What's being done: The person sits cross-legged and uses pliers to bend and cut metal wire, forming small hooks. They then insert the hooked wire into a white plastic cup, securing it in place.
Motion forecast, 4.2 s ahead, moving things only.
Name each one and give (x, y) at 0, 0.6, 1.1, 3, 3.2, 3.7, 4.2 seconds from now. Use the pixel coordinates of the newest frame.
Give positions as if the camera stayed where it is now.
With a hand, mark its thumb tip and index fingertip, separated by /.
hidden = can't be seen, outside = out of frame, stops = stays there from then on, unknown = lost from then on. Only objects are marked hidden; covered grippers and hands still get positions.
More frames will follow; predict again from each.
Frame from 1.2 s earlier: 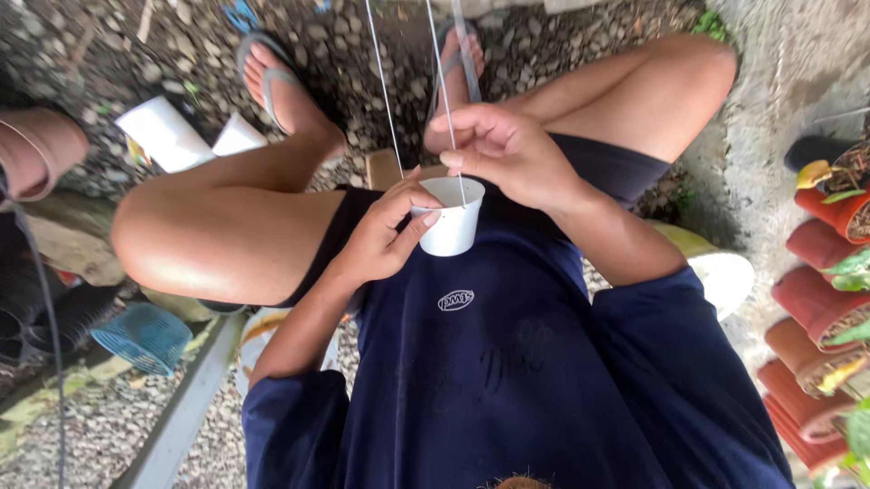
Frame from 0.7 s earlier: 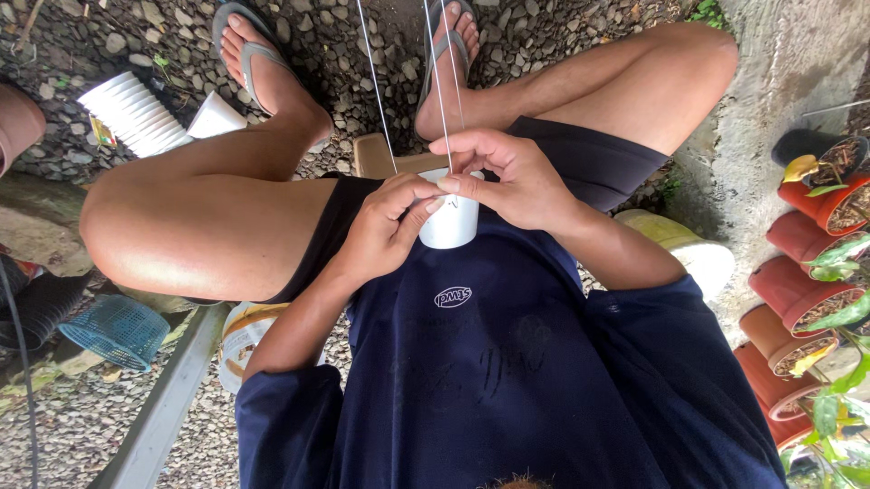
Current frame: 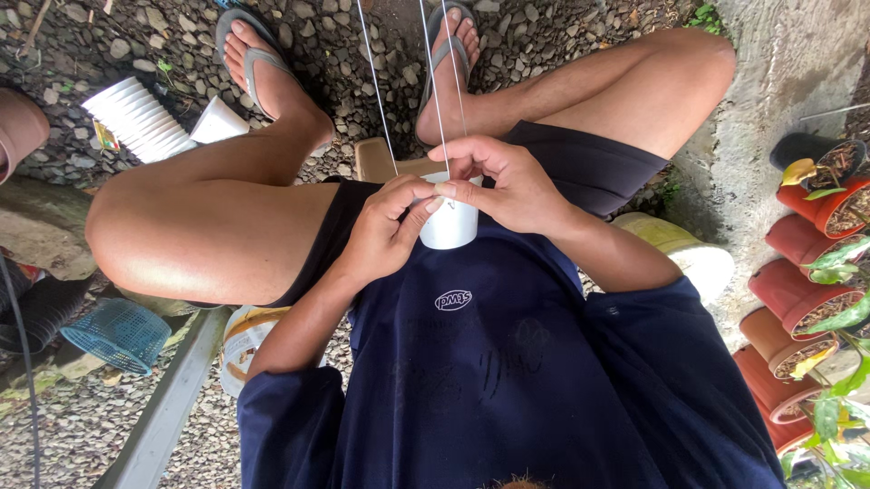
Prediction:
yellow-handled pliers: hidden hidden hidden hidden (561, 54) (495, 173) (494, 172)
left hand: (440, 205)/(442, 194) (450, 211)/(445, 194) (442, 196)/(441, 187) (439, 206)/(441, 180) stops
right hand: (446, 190)/(434, 158) (441, 188)/(437, 158) (459, 194)/(458, 182) unknown

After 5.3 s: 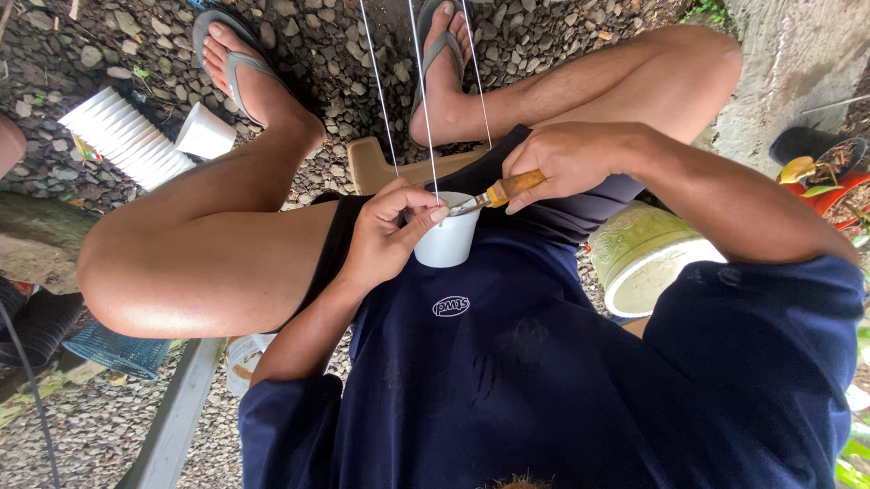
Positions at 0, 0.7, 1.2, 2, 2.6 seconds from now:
right hand: (513, 216)/(521, 204) (529, 215)/(516, 209) (526, 225)/(509, 215) (524, 234)/(516, 214) (524, 234)/(512, 213)

